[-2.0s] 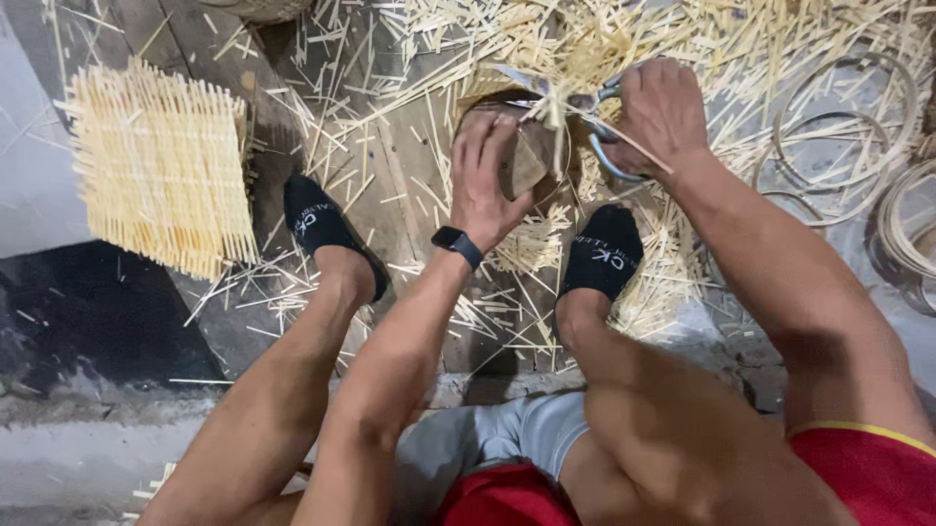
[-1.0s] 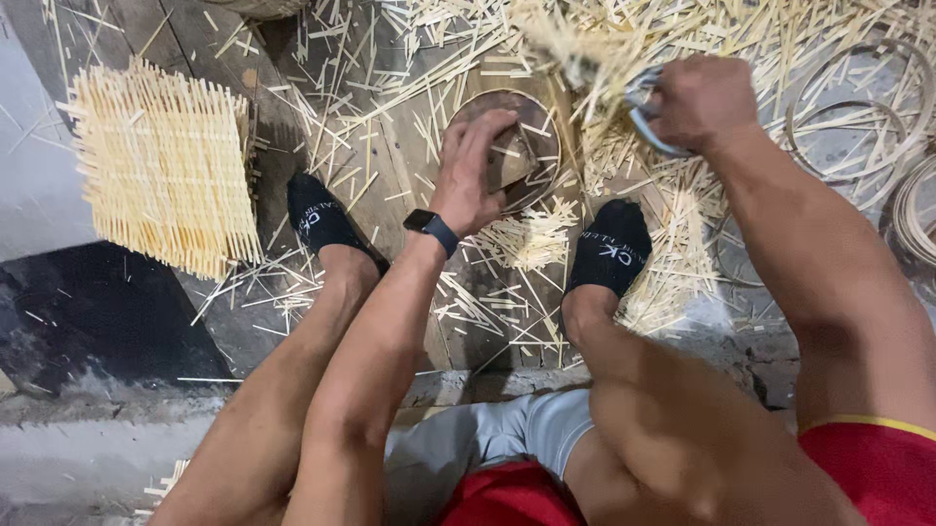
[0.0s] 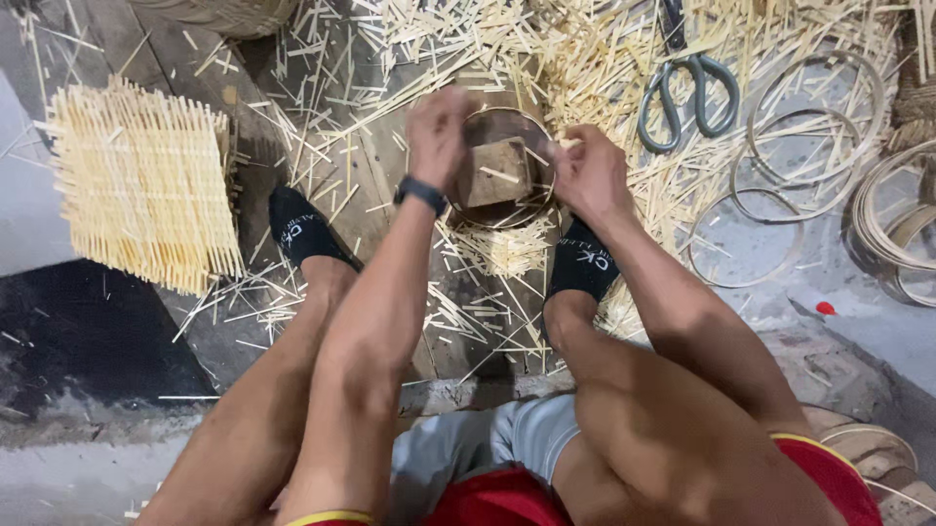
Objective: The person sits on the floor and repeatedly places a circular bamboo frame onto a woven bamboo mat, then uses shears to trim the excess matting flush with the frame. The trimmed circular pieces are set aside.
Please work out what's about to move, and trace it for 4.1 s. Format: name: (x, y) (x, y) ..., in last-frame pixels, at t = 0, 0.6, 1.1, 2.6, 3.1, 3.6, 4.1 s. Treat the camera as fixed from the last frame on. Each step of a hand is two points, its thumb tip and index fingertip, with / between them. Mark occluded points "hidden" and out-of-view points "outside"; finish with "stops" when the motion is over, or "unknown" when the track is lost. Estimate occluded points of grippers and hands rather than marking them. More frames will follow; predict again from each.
round wooden mold with block handle: (499, 168) (502, 158) (497, 157) (565, 183) (555, 176) (507, 137) (532, 156)
woven bamboo mat: (142, 183) (142, 183) (142, 183) (142, 183) (142, 183) (142, 183) (138, 161)
left hand: (465, 105)/(465, 109) (456, 172)/(455, 168) (465, 187)/(466, 183) (280, 21)/outside unknown
right hand: (548, 156)/(563, 151) (551, 174)/(552, 177) (546, 180)/(546, 177) (594, 203)/(575, 159) (580, 199)/(565, 152) (530, 165)/(518, 114) (588, 140)/(581, 120)

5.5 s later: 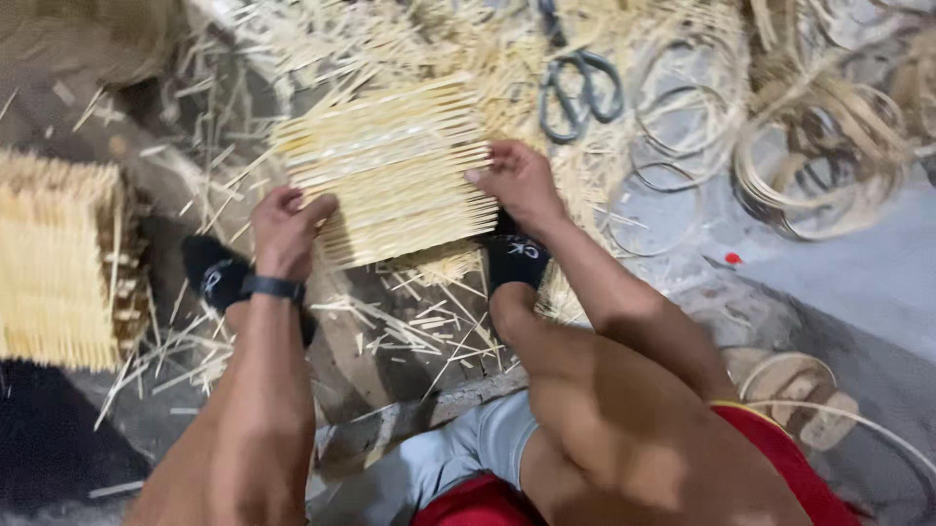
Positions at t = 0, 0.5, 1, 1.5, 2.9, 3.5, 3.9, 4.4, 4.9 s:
woven bamboo mat: (388, 172) (368, 184) (368, 184) (368, 184) (368, 184) (368, 184) (368, 184) (384, 147) (384, 144)
circular bamboo frame: (687, 95) (681, 64) (502, 339) (396, 201) (396, 157) (401, 154) (397, 164) (413, 160) (414, 163)
left hand: (331, 201)/(313, 185) (269, 166)/(215, 146) (296, 123)/(383, 236) (226, 156)/(321, 146) (333, 171)/(321, 163) (339, 162)/(330, 158) (336, 140)/(324, 130) (377, 103)/(378, 90) (380, 104)/(378, 97)
right hand: (492, 166)/(499, 143) (649, 110)/(653, 103) (399, 262)/(396, 242) (422, 126)/(419, 116) (451, 128)/(457, 120) (458, 127)/(464, 122) (429, 179)/(432, 122) (402, 237)/(379, 171) (413, 221)/(385, 173)

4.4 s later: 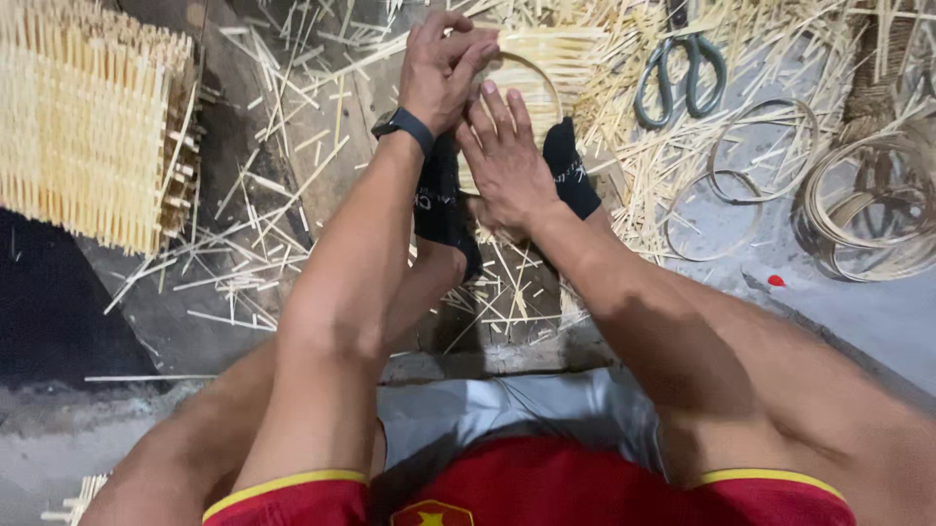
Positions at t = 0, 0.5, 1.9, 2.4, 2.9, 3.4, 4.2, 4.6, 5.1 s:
large metal shears: (679, 44) (679, 44) (668, 34) (635, 128) (619, 109) (596, 100) (599, 84) (576, 93) (581, 90)
woven bamboo mat: (524, 95) (524, 92) (529, 109) (536, 94) (515, 97) (521, 99) (514, 93) (513, 103) (511, 110)
circular bamboo frame: (505, 117) (505, 121) (483, 110) (491, 104) (489, 101) (500, 106) (486, 106) (490, 115) (490, 119)
left hand: (487, 47)/(490, 33) (490, 49)/(488, 41) (510, 132)/(465, 73) (519, 138)/(495, 59) (515, 138)/(474, 63) (520, 151)/(481, 68) (515, 142)/(461, 61) (495, 155)/(478, 70) (489, 160)/(503, 73)
right hand: (469, 194)/(464, 120) (483, 180)/(470, 123) (647, 100)/(688, 65) (616, 148)/(644, 154) (591, 142)/(607, 163) (604, 122)/(633, 104) (610, 106)/(639, 89) (603, 108)/(619, 98) (593, 122)/(628, 93)

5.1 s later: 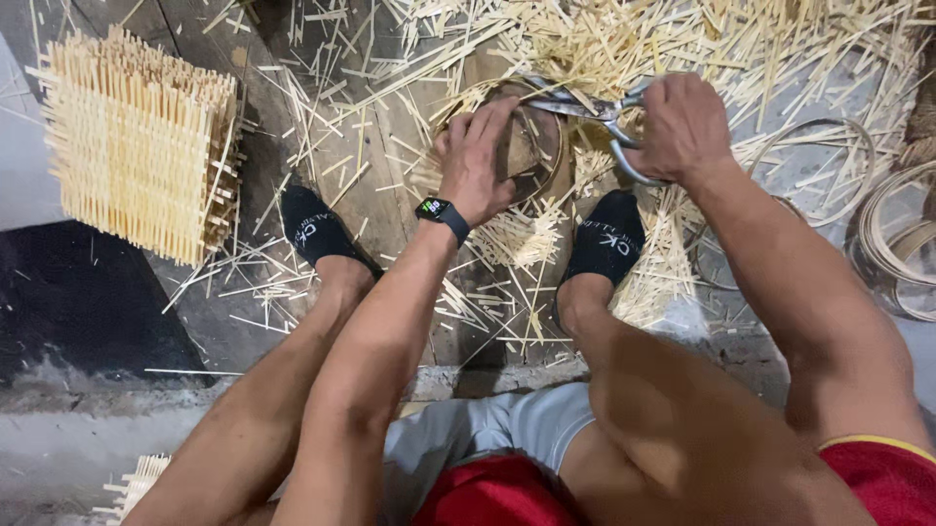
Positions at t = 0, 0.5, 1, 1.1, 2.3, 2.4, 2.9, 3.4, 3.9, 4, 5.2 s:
large metal shears: (607, 113) (594, 108) (584, 104) (599, 110) (597, 119) (614, 117) (713, 84) (713, 84) (713, 84) (713, 84) (685, 142)
round wooden mold with block handle: (510, 146) (501, 137) (505, 142) (502, 139) (509, 155) (509, 156) (513, 169) (531, 180) (527, 174) (525, 172) (500, 161)
woven bamboo mat: (510, 146) (501, 130) (505, 139) (502, 138) (509, 155) (509, 156) (516, 166) (531, 177) (527, 174) (525, 172) (498, 161)
circular bamboo frame: (507, 145) (501, 127) (505, 139) (500, 138) (508, 152) (506, 153) (518, 165) (531, 176) (527, 173) (525, 172) (497, 161)
left hand: (508, 183)/(520, 100) (526, 170)/(471, 95) (506, 189)/(511, 98) (513, 187)/(494, 95) (513, 201)/(533, 133) (520, 198)/(534, 135) (467, 105)/(458, 101) (523, 104)/(517, 102) (480, 169)/(472, 163) (477, 166)/(468, 163) (462, 182)/(461, 183)
right hand: (621, 143)/(661, 114) (613, 137)/(655, 106) (616, 133)/(648, 115) (627, 129)/(654, 121) (630, 137)/(650, 120) (643, 127)/(660, 124) (629, 132)/(642, 112) (567, 149)/(575, 150) (574, 165)/(577, 164) (575, 163)/(578, 165) (678, 185)/(694, 160)

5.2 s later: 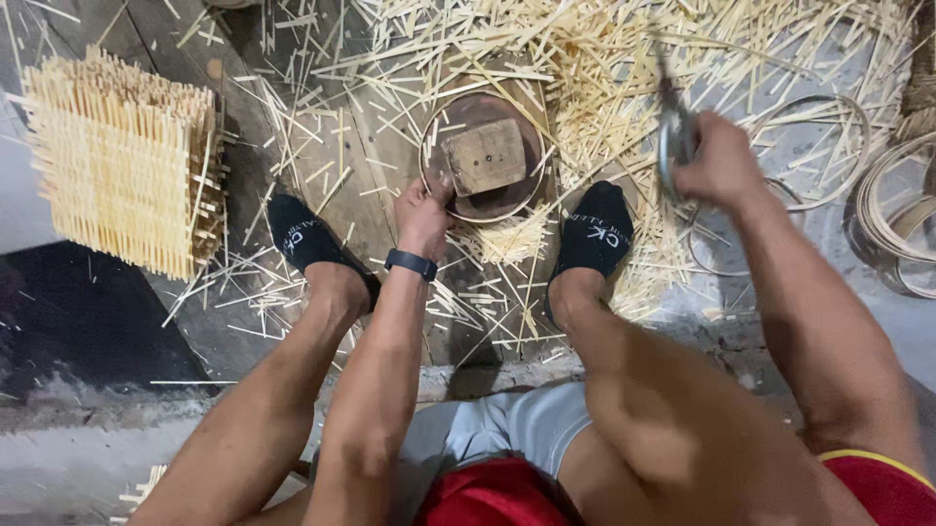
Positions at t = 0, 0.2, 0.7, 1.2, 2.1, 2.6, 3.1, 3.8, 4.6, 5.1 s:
large metal shears: (673, 124) (599, 148) (659, 89) (683, 70) stops
round wooden mold with block handle: (486, 155) (482, 152) (478, 152) (512, 126) (564, 185) (556, 175) (554, 174) (476, 111) stops
woven bamboo mat: (484, 155) (483, 155) (484, 156) (498, 110) (430, 58) hidden hidden hidden hidden hidden
circular bamboo frame: (483, 155) (481, 155) (484, 156) (501, 110) (430, 58) hidden hidden hidden hidden hidden
woven bamboo mat: (120, 164) (120, 164) (120, 164) (120, 164) (120, 164) (120, 164) (120, 164) (120, 164) (105, 140) (116, 147)
left hand: (448, 178)/(447, 179) (446, 176)/(447, 180) (438, 170)/(440, 169) (467, 135)/(461, 100) (440, 143)/(464, 110) unknown
right hand: (669, 168)/(685, 142) (618, 174)/(644, 150) (651, 137)/(684, 103) (501, 165)/(546, 108) (587, 199)/(572, 169) (579, 181)/(564, 165) (575, 181)/(562, 171) (529, 124)/(525, 131) (565, 142)/(555, 148) (569, 139)/(556, 148)

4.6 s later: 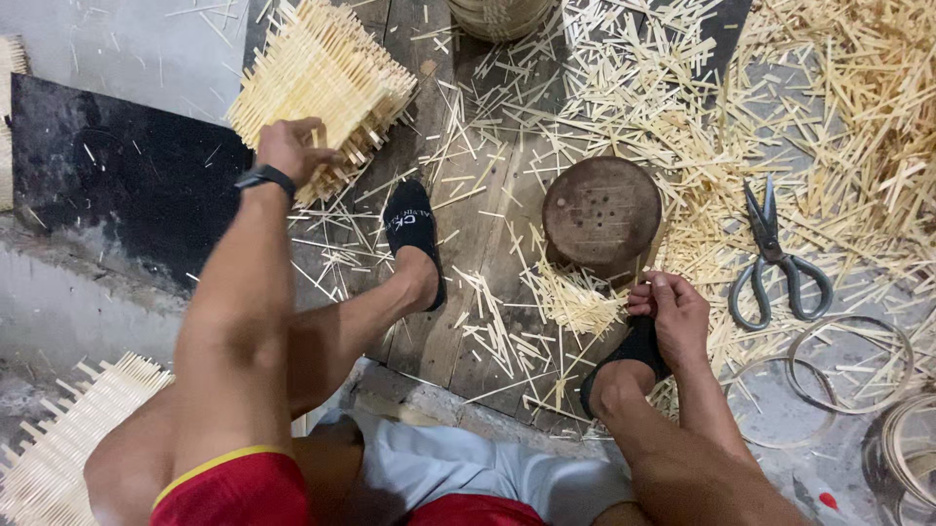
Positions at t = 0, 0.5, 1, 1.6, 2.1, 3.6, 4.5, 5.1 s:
woven bamboo mat: (322, 95) (350, 109) (601, 196) (617, 227) (623, 240) stops
circular bamboo frame: (850, 365) (850, 365) (850, 365) (850, 365) (857, 400) (664, 285) (618, 229) (609, 228)
left hand: (340, 157)/(323, 128) (354, 130)/(350, 114) (545, 246)/(555, 245) (540, 219)/(531, 205) (490, 206)/(467, 176) (593, 163)/(608, 201) (560, 188)/(557, 180) (549, 206)/(546, 191)
right hand: (659, 277)/(644, 277) (662, 276)/(645, 277) (708, 260)/(672, 254) (641, 248)/(653, 239) (813, 394)/(820, 386) (714, 230)/(710, 211) (677, 230)/(687, 228) (672, 226)/(677, 221)

